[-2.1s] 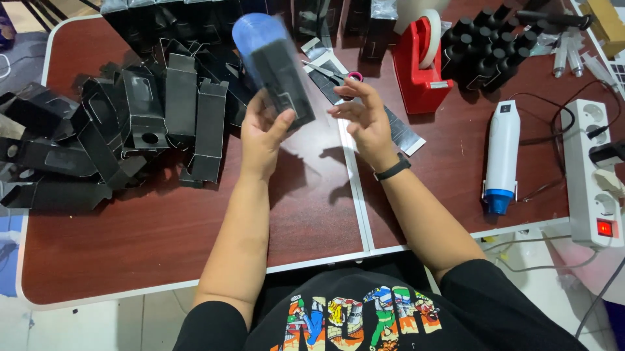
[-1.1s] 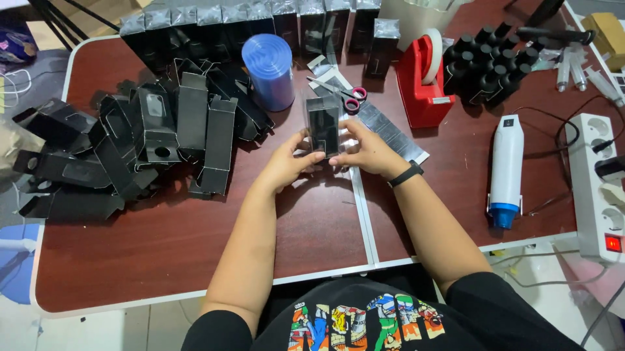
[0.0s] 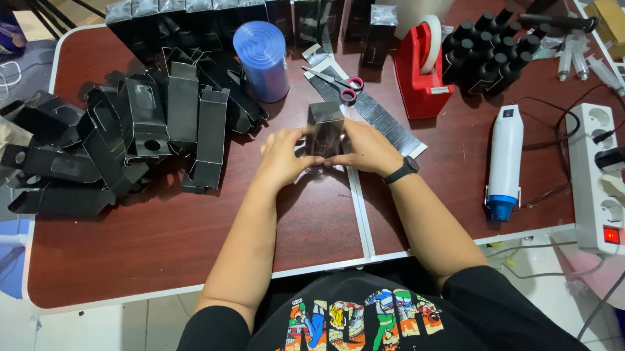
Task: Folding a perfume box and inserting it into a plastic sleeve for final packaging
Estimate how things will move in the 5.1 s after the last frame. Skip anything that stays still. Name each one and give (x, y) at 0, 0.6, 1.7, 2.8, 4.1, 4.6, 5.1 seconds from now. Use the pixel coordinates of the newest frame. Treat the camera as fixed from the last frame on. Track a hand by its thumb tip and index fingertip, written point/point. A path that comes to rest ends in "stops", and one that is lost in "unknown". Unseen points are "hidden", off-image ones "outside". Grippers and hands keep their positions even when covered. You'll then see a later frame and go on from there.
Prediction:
black perfume box in clear plastic sleeve: (325, 133) (323, 140) (321, 141) (321, 142) (320, 142) (276, 123) (270, 120)
left hand: (322, 161)/(310, 131) (319, 171)/(310, 138) (315, 146)/(299, 123) (312, 147)/(301, 123) (319, 152)/(285, 105) (261, 119)/(256, 111) (249, 119)/(254, 120)
right hand: (323, 165)/(331, 132) (327, 171)/(335, 135) (326, 144)/(341, 121) (331, 139)/(328, 130) (329, 136)/(328, 132) (341, 123)/(335, 103) (316, 142)/(318, 136)

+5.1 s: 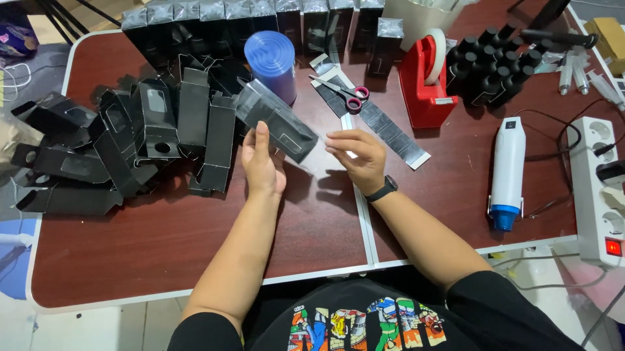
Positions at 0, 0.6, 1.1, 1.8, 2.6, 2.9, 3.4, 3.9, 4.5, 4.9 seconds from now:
black perfume box in clear plastic sleeve: (279, 127) (278, 124) (285, 128) (287, 129) (284, 128) (281, 127) (282, 127) (284, 129) (285, 129) (293, 133)
left hand: (259, 125)/(264, 126) (259, 128)/(260, 131) (268, 129)/(266, 129) (272, 130)/(260, 125) (267, 131)/(258, 125) (259, 132)/(253, 128) (263, 135)/(255, 126) (265, 134)/(256, 124) (262, 134)/(251, 122) (273, 132)/(263, 118)
right hand: (324, 149)/(326, 143) (309, 165)/(317, 138) (312, 155)/(315, 127) (310, 158)/(311, 129) (309, 160)/(314, 130) (313, 154)/(324, 144) (317, 147)/(318, 133) (312, 148)/(313, 133) (314, 151)/(312, 137) (342, 131)/(334, 119)

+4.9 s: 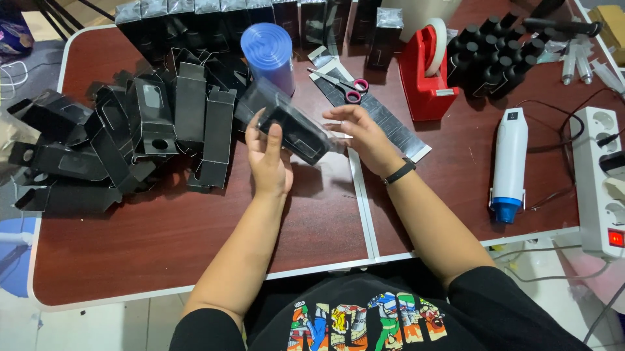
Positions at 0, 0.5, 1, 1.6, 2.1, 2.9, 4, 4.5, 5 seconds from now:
black perfume box in clear plastic sleeve: (292, 127) (301, 127) (289, 127) (296, 130) (298, 128) (294, 129) (313, 134) (321, 133) (324, 135)
left hand: (272, 126)/(261, 113) (305, 134)/(285, 112) (281, 122)/(271, 117) (292, 125)/(279, 115) (301, 130)/(283, 116) (291, 127)/(276, 114) (313, 132)/(299, 119) (328, 144)/(307, 116) (327, 152)/(306, 120)
right hand: (341, 124)/(333, 112) (316, 157)/(318, 126) (316, 192)/(309, 120) (313, 159)/(319, 124) (315, 152)/(323, 124) (314, 156)/(320, 125) (327, 167)/(324, 133) (328, 162)/(329, 129) (325, 152)/(342, 99)

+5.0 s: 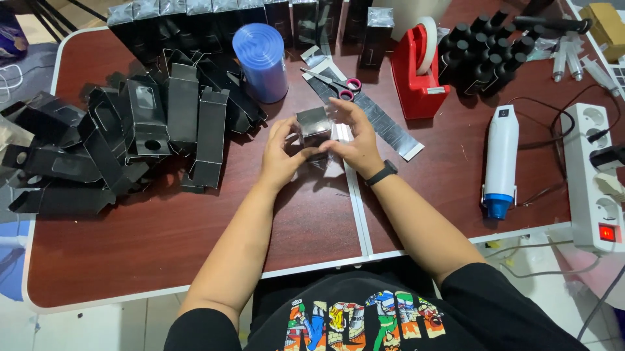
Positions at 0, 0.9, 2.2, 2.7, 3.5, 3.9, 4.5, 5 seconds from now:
left hand: (319, 151)/(298, 119) (315, 145)/(301, 122) (311, 144)/(309, 125) (310, 146)/(312, 126) (308, 151)/(314, 129) (310, 151)/(316, 130) (297, 136)/(308, 125) (326, 111)/(322, 101)
right hand: (316, 151)/(332, 98) (321, 138)/(333, 111) (324, 141)/(325, 124) (320, 142)/(319, 129) (321, 144)/(322, 133) stops

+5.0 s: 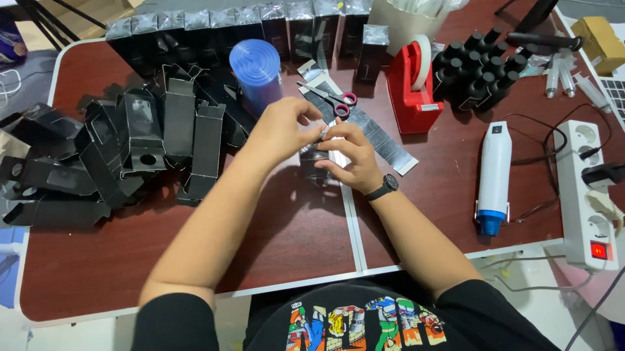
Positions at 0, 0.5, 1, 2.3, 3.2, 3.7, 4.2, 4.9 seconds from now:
left hand: (322, 129)/(318, 118) (313, 119)/(314, 115) (311, 134)/(313, 127) (314, 154)/(306, 154) (310, 153)/(293, 127) (314, 158)/(309, 129) (312, 153)/(310, 130) (312, 149)/(312, 141)
right hand: (316, 162)/(320, 147) (316, 160)/(318, 149) (316, 161)/(319, 148) (316, 150)/(319, 148) (316, 148)/(323, 128) (318, 156)/(314, 128) (316, 149)/(316, 130) (318, 147)/(318, 137)

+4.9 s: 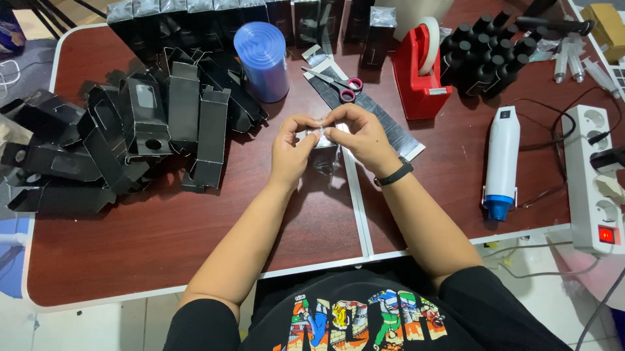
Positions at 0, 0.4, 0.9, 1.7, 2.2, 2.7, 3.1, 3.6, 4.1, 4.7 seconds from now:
left hand: (318, 134)/(318, 126) (318, 136)/(318, 129) (323, 137)/(318, 128) (330, 164)/(314, 142) (321, 164)/(313, 143) (305, 162)/(312, 140) (312, 166)/(319, 135) (318, 163)/(322, 138) (322, 159)/(321, 135) (322, 151)/(322, 134)
right hand: (324, 131)/(324, 121) (326, 131)/(326, 126) (328, 132)/(325, 129) (328, 131)/(328, 133) (328, 145)/(329, 139) (326, 148)/(325, 140) (337, 134)/(330, 131) stops

